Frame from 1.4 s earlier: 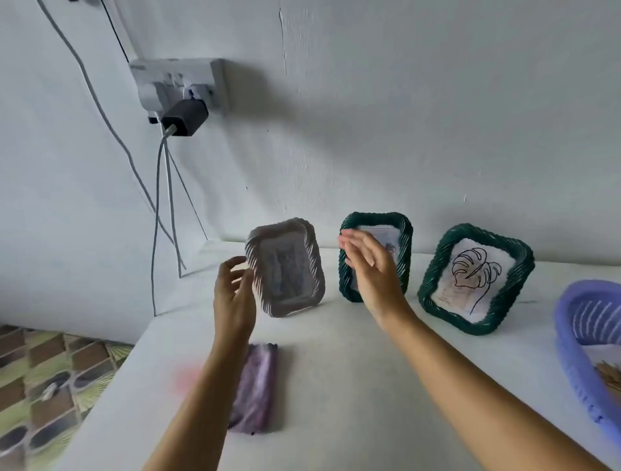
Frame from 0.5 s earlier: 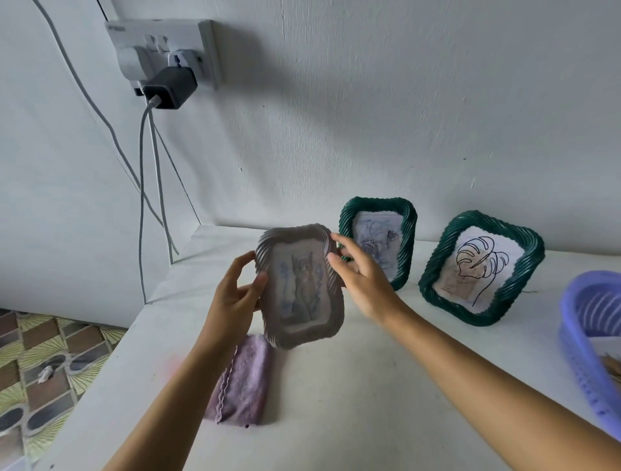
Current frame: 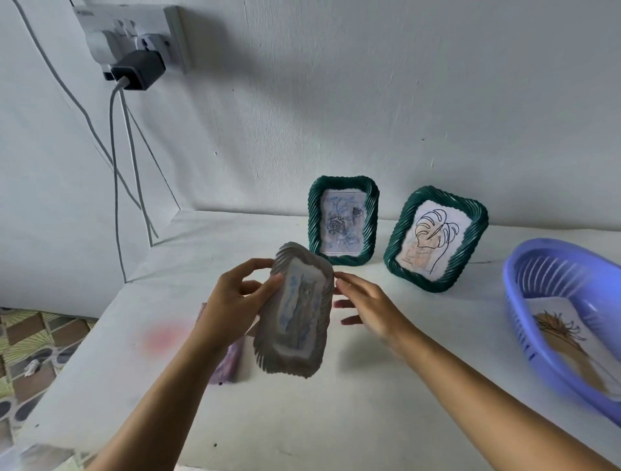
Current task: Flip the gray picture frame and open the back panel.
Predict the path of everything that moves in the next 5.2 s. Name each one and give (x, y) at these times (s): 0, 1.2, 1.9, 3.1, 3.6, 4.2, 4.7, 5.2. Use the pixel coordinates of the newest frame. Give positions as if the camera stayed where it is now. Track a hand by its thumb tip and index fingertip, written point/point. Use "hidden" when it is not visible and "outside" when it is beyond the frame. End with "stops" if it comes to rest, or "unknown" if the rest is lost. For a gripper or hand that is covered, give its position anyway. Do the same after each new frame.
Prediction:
gray picture frame: (295, 311) (354, 335) (353, 342) stops
left hand: (280, 274)/(284, 266) (363, 352)/(364, 334) (336, 334)/(328, 302) (340, 337)/(323, 292) (341, 336)/(324, 291) (324, 373)/(330, 333) (317, 368)/(327, 332) (320, 359)/(332, 334)
right hand: (338, 278)/(328, 272) (386, 313)/(382, 291) (382, 316)/(377, 300) (378, 318)/(375, 296) (377, 319)/(374, 296) (379, 367)/(370, 341) (383, 372)/(374, 347) (388, 358)/(375, 337)

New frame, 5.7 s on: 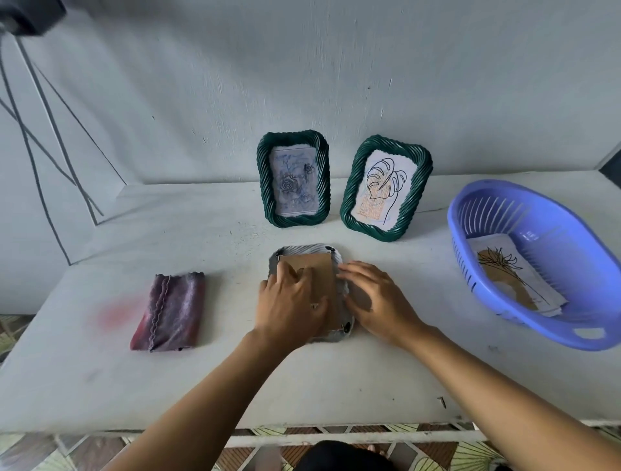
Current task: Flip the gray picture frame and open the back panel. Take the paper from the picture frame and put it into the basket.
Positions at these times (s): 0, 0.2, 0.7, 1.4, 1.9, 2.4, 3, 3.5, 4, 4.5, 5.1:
brown cardboard back panel: (310, 291) (311, 290) (299, 273) (243, 303) stops
blank white paper: hidden hidden (312, 296) (312, 296) (312, 296) (312, 296) (317, 285) (323, 280) (387, 247) (428, 267) (452, 284)
left hand: (327, 295)/(308, 274) (323, 290)/(314, 276) (298, 272)/(302, 250) (251, 301)/(252, 295) (260, 305)/(262, 287) (278, 278)/(275, 273) (305, 297)/(286, 279) (294, 273)/(291, 270) (339, 241)/(338, 240) (385, 262)/(375, 246) (420, 289)/(410, 275)
right hand: (345, 294)/(339, 275) (345, 294)/(337, 273) (345, 293)/(333, 280) (348, 293)/(335, 282) (352, 294)/(339, 280) (352, 294)/(340, 280) (352, 295)/(341, 276) (350, 284)/(343, 262) (432, 240)/(440, 210) (450, 238)/(447, 209) (447, 232)/(443, 204)

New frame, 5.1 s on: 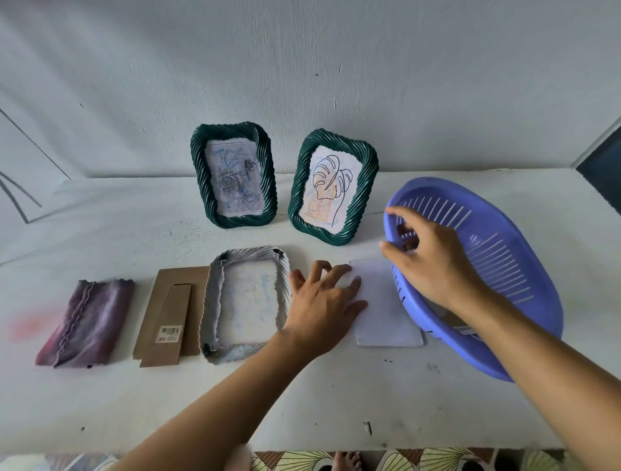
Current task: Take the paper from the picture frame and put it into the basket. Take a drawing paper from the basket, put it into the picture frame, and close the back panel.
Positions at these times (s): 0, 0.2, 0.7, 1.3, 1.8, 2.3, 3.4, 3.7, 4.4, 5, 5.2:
purple plastic basket: (474, 277) (468, 278) (462, 283) stops
spiky plant drawing paper: hidden hidden hidden (437, 293) (439, 293) (445, 287) (413, 239) (309, 242) (196, 300) (213, 304) (210, 305)
left hand: (361, 300)/(355, 283) (370, 299)/(359, 285) (354, 298)/(351, 277) (389, 260)/(375, 224) (388, 260)/(373, 220) (389, 259)/(375, 220) (391, 249)/(380, 216) (335, 258)/(309, 210) (229, 282)/(216, 255) (235, 299)/(224, 267) (227, 300)/(225, 283)
right hand: (385, 241)/(384, 209) (377, 242)/(378, 210) (362, 255)/(369, 224) (413, 267)/(416, 235) (414, 276)/(417, 245) (425, 258)/(425, 241) (399, 200)/(409, 188) (333, 181)/(311, 201) (263, 285)/(258, 264) (268, 290)/(267, 266) (268, 289)/(268, 274)

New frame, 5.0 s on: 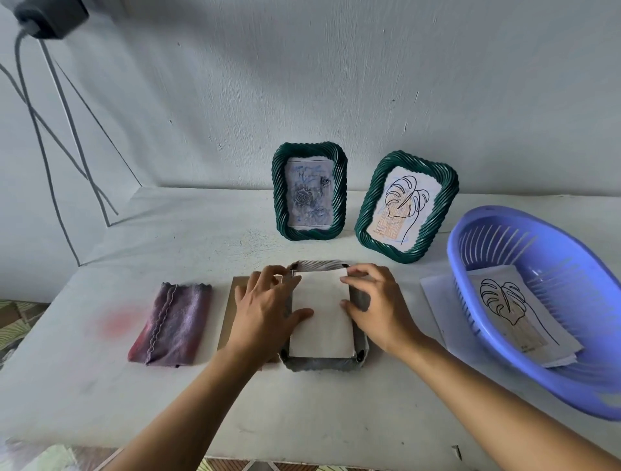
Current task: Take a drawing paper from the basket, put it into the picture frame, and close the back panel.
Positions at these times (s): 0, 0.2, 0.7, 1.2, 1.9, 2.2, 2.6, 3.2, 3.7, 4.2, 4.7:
brown cardboard back panel: (246, 320) (246, 320) (246, 320) (246, 320) (246, 320) (252, 322) (250, 317) (276, 312) (313, 317) (321, 314) (320, 318)
left hand: (312, 310)/(299, 278) (308, 311)/(299, 294) (300, 282)/(294, 285) (304, 282)/(294, 263) (270, 289)/(268, 272) (268, 319)/(260, 299) (254, 308)/(257, 304) (275, 305)/(289, 283) (320, 311)/(313, 310) (332, 308)/(323, 299) (300, 326)/(298, 295)
right hand: (342, 303)/(341, 280) (343, 302)/(340, 288) (340, 287)/(340, 286) (343, 281)/(346, 266) (343, 281)/(346, 265) (346, 277)/(344, 270) (347, 303)/(344, 286) (345, 301)/(343, 285) (345, 301)/(348, 282) (350, 301)/(348, 283) (351, 300)/(349, 285)

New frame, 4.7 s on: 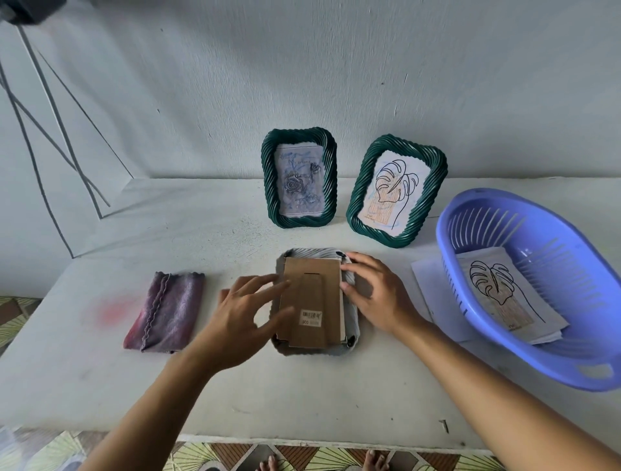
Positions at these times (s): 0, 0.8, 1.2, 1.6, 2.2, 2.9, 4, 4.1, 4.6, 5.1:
left hand: (290, 309)/(290, 280) (300, 349)/(291, 297) (298, 345)/(291, 299) (300, 343)/(292, 298) (285, 321)/(293, 303) (282, 299)/(286, 295) (291, 274)/(289, 266) (291, 275)/(289, 265) (293, 271)/(289, 252) (294, 268)/(286, 256)
right hand: (342, 284)/(341, 269) (346, 293)/(341, 269) (343, 298)/(341, 283) (347, 315)/(341, 291) (339, 310)/(344, 298) (340, 292)/(346, 292) (333, 273)/(338, 258) (333, 274)/(338, 257) (330, 274)/(334, 252) (331, 274)/(334, 251)

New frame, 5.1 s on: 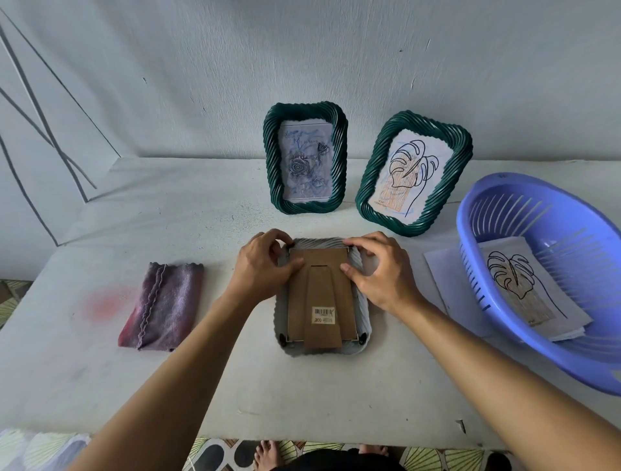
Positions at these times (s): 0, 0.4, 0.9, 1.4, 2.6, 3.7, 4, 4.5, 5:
gray picture frame: (322, 297) (323, 297) (323, 297) (323, 296) (319, 296) (318, 280) stops
brown cardboard back panel: (321, 295) (322, 295) (322, 295) (322, 295) (319, 294) (317, 278) stops
left hand: (301, 258)/(292, 245) (302, 259)/(293, 245) (303, 261)/(293, 245) (302, 261)/(294, 248) (285, 346)/(281, 337) (297, 313)/(287, 322) (298, 314)/(289, 315) (296, 314)/(290, 305) (295, 313)/(289, 307)
right hand: (340, 265)/(343, 241) (340, 265)/(344, 243) (340, 266)/(344, 247) (341, 266)/(343, 247) (346, 319)/(355, 312) (352, 321)/(363, 317) (351, 319)/(362, 314) (351, 315)/(355, 312) (350, 300)/(353, 299)

